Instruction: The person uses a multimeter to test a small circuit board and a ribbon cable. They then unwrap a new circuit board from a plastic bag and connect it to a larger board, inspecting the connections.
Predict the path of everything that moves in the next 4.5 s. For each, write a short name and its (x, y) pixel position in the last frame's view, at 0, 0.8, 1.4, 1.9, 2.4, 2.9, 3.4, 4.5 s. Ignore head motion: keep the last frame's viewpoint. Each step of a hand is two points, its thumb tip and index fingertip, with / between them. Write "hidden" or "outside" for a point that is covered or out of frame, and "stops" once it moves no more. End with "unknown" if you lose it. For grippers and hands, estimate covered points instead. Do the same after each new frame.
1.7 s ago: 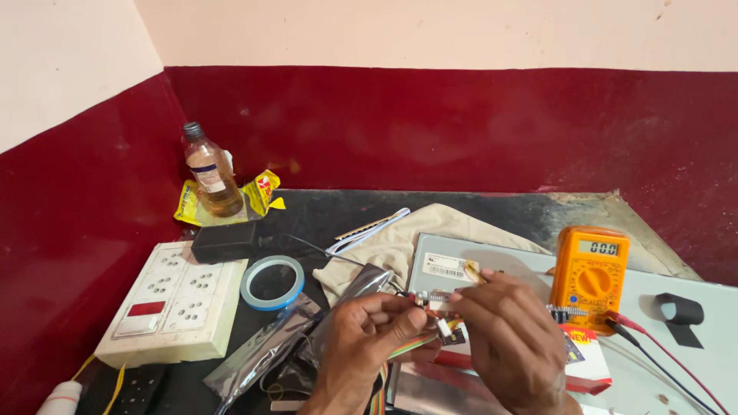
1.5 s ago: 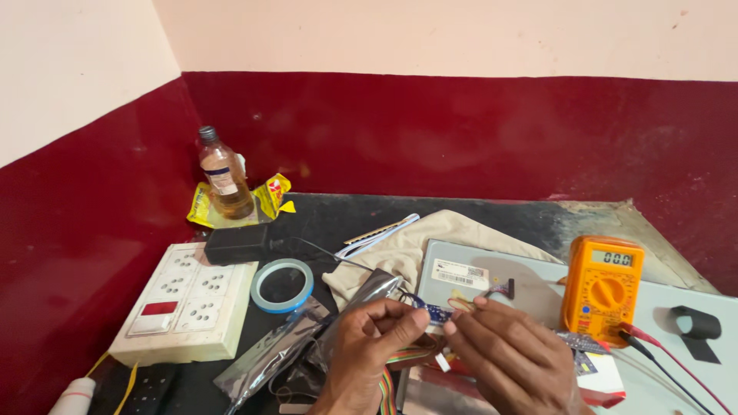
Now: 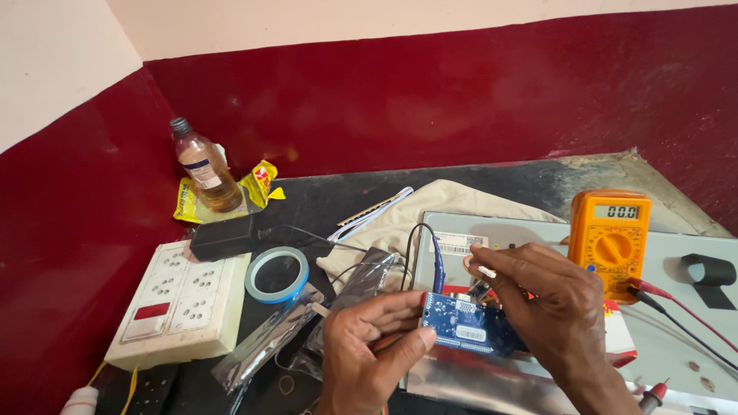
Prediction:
large blue circuit board with ribbon cable: (475, 326) (464, 348) (468, 347) (467, 347) (468, 347) (468, 339) (479, 318) (433, 270)
yellow-orange wires with white connector: (482, 271) (472, 320) (476, 316) (475, 317) (474, 318) (472, 293) (529, 256) (569, 247)
small narrow blue circuit board: (480, 289) hidden hidden hidden hidden hidden (456, 281) hidden
left hand: (427, 335)/(431, 296) (408, 355)/(402, 319) (414, 351)/(410, 314) (414, 351)/(409, 316) (412, 353)/(408, 317) (405, 336)/(405, 298) (398, 328)/(392, 299) (342, 274)/(350, 277)
right hand: (484, 273)/(477, 248) (469, 327)/(451, 297) (472, 323)/(454, 294) (473, 324)/(454, 297) (475, 325)/(453, 298) (481, 297)/(465, 268) (552, 233)/(542, 215) (629, 212)/(633, 199)

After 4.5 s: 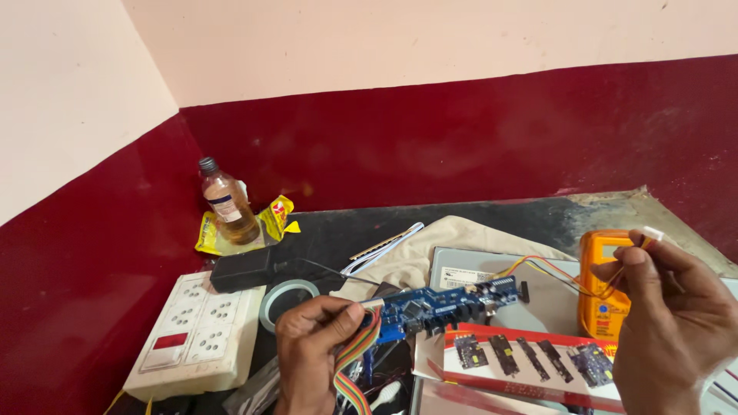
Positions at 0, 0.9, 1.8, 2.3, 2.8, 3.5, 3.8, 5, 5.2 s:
large blue circuit board with ribbon cable: (444, 307) (426, 245) (405, 225) (533, 320) (531, 327) (522, 326) (538, 326) (544, 335) (527, 336)
yellow-orange wires with white connector: (582, 286) (460, 316) (460, 320) hidden hidden (510, 293) (523, 287) (514, 290) (497, 293)
left hand: (353, 309)/(361, 312) (377, 309)/(385, 306) (402, 331)/(383, 321) (450, 378)/(449, 363) (461, 391)/(459, 374) (457, 391)/(460, 379) (438, 373)/(434, 376) (452, 373)/(430, 326) (443, 376)/(434, 316)
right hand: (642, 251)/(645, 238) (471, 322)/(466, 305) (472, 329)/(467, 322) (536, 305)/(516, 293) (540, 300)/(514, 293) (526, 300)/(503, 293) (543, 296)/(513, 293) (525, 302)/(500, 296) (514, 304)/(489, 298)

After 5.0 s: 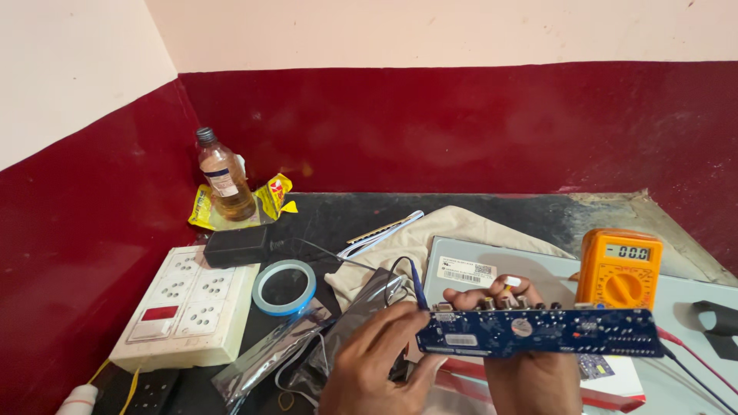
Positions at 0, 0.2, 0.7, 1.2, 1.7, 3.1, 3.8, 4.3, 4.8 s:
large blue circuit board with ribbon cable: (536, 331) (518, 331) (474, 318) (451, 256) (377, 229) (380, 231) (398, 224) (395, 226) (416, 231)
yellow-orange wires with white connector: (510, 285) (492, 287) (485, 286) (478, 285) (454, 307) (465, 344) (458, 346) (434, 335) (443, 348)
small narrow blue circuit board: hidden hidden hidden hidden (508, 293) (485, 298) (507, 292) (474, 304) (504, 292)
left hand: (441, 362)/(424, 315) (433, 365)/(427, 305) (424, 362)/(431, 314) (424, 343)/(433, 307) (397, 316)/(414, 294) (401, 327)/(416, 300) (396, 311)/(417, 308) (412, 330)/(418, 298) (408, 341)/(428, 299)
right hand: (519, 297)/(495, 289) (508, 298)/(484, 291) (476, 322)/(469, 303) (490, 299)/(489, 282) (461, 319)/(456, 298) (441, 328)/(441, 314) (444, 332)/(436, 317) (444, 328)/(454, 285) (445, 332)/(437, 311)

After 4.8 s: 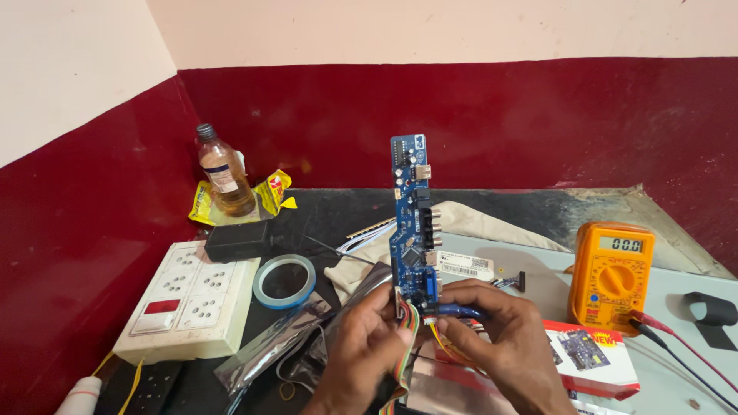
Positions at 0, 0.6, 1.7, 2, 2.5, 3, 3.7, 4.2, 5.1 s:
large blue circuit board with ribbon cable: (414, 225) (415, 233) (417, 230) (418, 226) (421, 225) (490, 264) (536, 352) (533, 351) (529, 348)
yellow-orange wires with white connector: (441, 340) (452, 340) (439, 340) (439, 345) (437, 344) (466, 346) hidden hidden hidden
left hand: (406, 332)/(425, 291) (403, 316)/(429, 296) (419, 323)/(427, 297) (417, 326)/(425, 296) (422, 329)/(425, 298) (424, 339)/(428, 305) (436, 355)/(424, 349) (439, 360)/(422, 352) (437, 368)/(426, 356)
right hand: (443, 324)/(434, 304) (447, 320)/(438, 302) (442, 327)/(439, 303) (439, 328)/(435, 299) (440, 328)/(436, 304) (458, 318)/(462, 287) (493, 355)/(487, 323) (521, 343)/(489, 324) (501, 339)/(487, 321)

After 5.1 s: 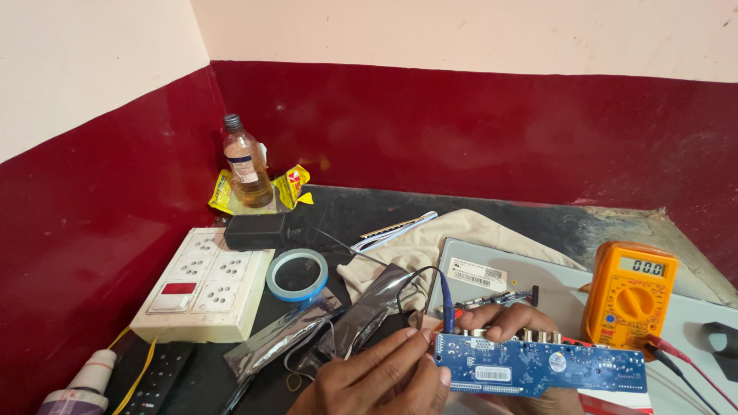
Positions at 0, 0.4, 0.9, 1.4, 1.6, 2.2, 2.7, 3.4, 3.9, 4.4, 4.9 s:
large blue circuit board with ribbon cable: (539, 365) (535, 364) (531, 365) (530, 366) (530, 366) (525, 357) (487, 316) (493, 314) (490, 314) (495, 317) (475, 264)
yellow-orange wires with white connector: hidden hidden hidden hidden hidden hidden (412, 325) (414, 326) (411, 326) (414, 327) (441, 369)
left hand: (444, 377)/(433, 363) (444, 384)/(439, 368) (439, 383)/(436, 371) (439, 381)/(436, 372) (438, 381)/(437, 372) (443, 385)/(443, 373) (447, 405)/(459, 399) (440, 403)/(450, 403) (447, 408)/(447, 403) (441, 404)/(445, 402) (394, 331)/(397, 301)
right hand: (509, 354)/(495, 334) (524, 356)/(495, 335) (510, 358)/(494, 338) (504, 347)/(491, 335) (507, 354)/(491, 334) (495, 338)/(484, 328) (459, 347)/(437, 320) (456, 348)/(429, 321) (454, 346)/(429, 320) (454, 348)/(434, 320) (441, 322)/(440, 321)

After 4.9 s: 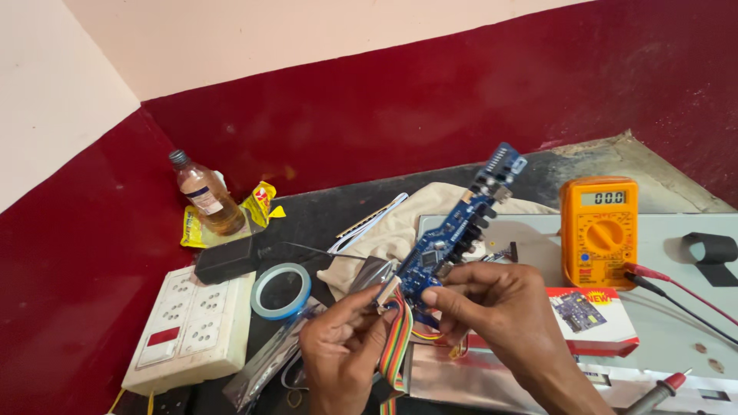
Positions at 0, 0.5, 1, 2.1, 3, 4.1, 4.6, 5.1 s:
large blue circuit board with ribbon cable: (452, 231) (431, 214) (365, 144) (413, 211) (366, 254) (361, 270) stops
yellow-orange wires with white connector: (444, 340) (441, 327) (419, 289) (411, 368) (423, 370) (423, 370) (423, 370) (420, 356)
small narrow blue circuit board: (465, 296) (465, 296) (465, 296) (465, 296) (465, 296) (465, 296) (465, 296) (473, 312)
left hand: (390, 316)/(386, 286) (366, 294)/(376, 280) (322, 234)/(330, 218) (365, 251)/(378, 241) (331, 274)/(341, 277) (411, 361)/(417, 294) (422, 301)/(422, 261) (432, 305)/(450, 277)
right hand: (431, 296)/(432, 295) (451, 272)/(446, 260) (471, 268)/(470, 255) (532, 368)/(531, 343) (699, 389)/(699, 362) outside unknown

